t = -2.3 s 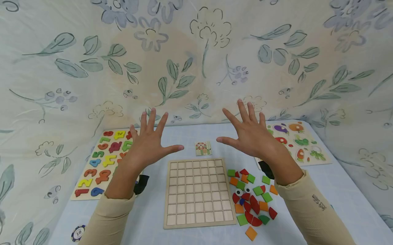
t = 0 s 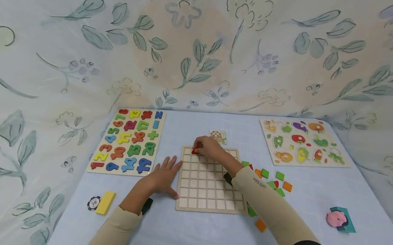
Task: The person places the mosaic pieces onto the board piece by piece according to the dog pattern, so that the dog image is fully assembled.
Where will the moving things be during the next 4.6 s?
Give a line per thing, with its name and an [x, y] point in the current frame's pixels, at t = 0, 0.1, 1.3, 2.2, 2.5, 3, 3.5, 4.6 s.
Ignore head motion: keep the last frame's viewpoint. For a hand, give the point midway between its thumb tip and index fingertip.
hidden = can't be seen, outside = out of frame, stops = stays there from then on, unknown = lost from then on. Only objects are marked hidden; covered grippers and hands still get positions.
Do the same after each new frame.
orange square tile: [258, 173] [258, 173] [258, 173] [203, 152] stops
right hand: [196, 150] [195, 151] [257, 174] [204, 151] [204, 151] [241, 157] [251, 167] [244, 185]

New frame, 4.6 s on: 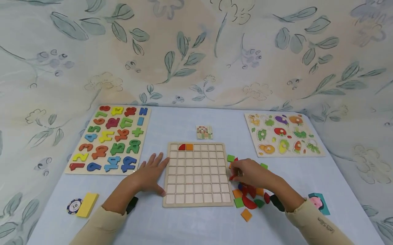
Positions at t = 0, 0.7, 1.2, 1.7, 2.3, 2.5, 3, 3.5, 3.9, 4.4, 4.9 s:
red quarter-circle tile: [232, 177] [197, 147] stops
red quarter-circle tile: [246, 181] [246, 181] [246, 181] [246, 181] [246, 181] [246, 181] [245, 181] [238, 165] [176, 153] stops
right hand: [231, 177] [200, 147] [202, 147] [237, 163] [245, 183] [246, 184] [247, 184] [229, 169] [179, 153] [176, 155] [197, 155]

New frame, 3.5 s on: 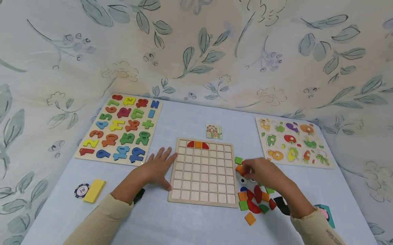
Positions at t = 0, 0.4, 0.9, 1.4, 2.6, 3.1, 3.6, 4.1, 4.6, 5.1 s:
red quarter-circle tile: [245, 169] [183, 150] stops
green square tile: [238, 161] [238, 161] [238, 161] hidden [180, 159] stops
red quarter-circle tile: [250, 195] [250, 195] [250, 195] [250, 195] [250, 195] [250, 195] [250, 195] [250, 195] [251, 190] [186, 165]
right hand: [235, 172] [186, 150] [183, 152] [205, 154] [182, 158] [189, 161] [246, 175] [251, 197] [250, 191] [189, 166]

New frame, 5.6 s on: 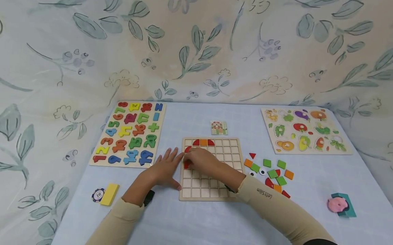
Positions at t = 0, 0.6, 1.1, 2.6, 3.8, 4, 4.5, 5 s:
white eye tile: [262, 171] [262, 171] [263, 172] [196, 149] stops
white eye tile: [252, 174] [252, 174] [252, 174] hidden [252, 171] [234, 157] [212, 150] [212, 150]
right hand: [186, 166] [209, 159] [262, 173] [199, 149] [250, 172] [235, 161] [214, 151] [213, 151]

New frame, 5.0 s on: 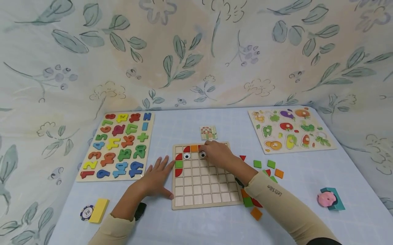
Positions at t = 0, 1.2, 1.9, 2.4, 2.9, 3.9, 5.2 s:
red triangle tile: [243, 157] [245, 154] [193, 154] stops
red quarter-circle tile: [268, 172] [268, 172] [268, 172] [268, 172] [268, 172] [270, 172] [204, 163]
right hand: [203, 156] [241, 158] [194, 154] [193, 156] [194, 158] [268, 175] [203, 162]

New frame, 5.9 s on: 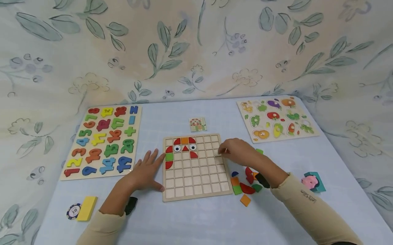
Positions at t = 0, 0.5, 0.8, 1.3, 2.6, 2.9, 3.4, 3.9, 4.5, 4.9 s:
red quarter-circle tile: [249, 172] [249, 172] [248, 171] [201, 164] [193, 164] stops
red quarter-circle tile: [251, 179] [251, 179] [251, 179] [251, 179] [251, 179] [251, 178] [251, 177] [224, 155] [177, 157] [177, 157]
right hand: [220, 157] [249, 175] [248, 174] [204, 167] [226, 162] [246, 182] [249, 186] [221, 160] [178, 158] [178, 159]

